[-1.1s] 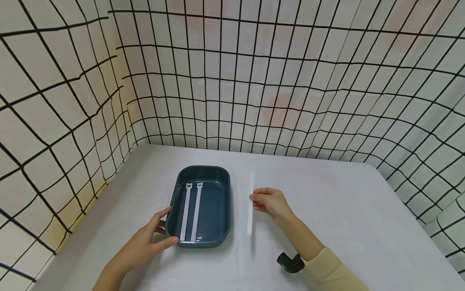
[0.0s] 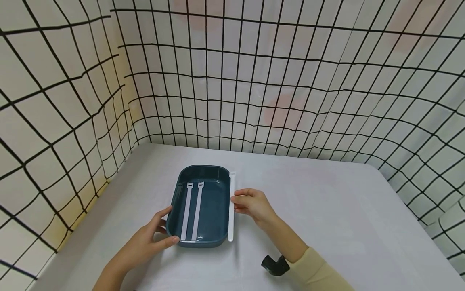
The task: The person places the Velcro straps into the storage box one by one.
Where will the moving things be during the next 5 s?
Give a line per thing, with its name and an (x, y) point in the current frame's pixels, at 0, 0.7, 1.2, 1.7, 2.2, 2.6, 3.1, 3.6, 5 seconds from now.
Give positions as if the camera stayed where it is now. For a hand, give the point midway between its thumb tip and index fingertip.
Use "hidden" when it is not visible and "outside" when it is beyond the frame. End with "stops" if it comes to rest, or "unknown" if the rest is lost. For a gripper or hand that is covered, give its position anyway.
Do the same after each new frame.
white Velcro strap: (232, 205) (221, 203) (216, 202) (210, 203) (206, 203) (201, 203) (198, 206) (201, 209) (204, 211)
right hand: (236, 196) (224, 195) (220, 193) (215, 193) (212, 193) (206, 195) (204, 197) (206, 199) (212, 206)

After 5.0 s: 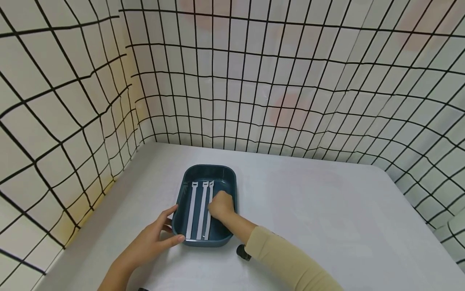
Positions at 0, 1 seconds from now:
right hand: (217, 206) (214, 197)

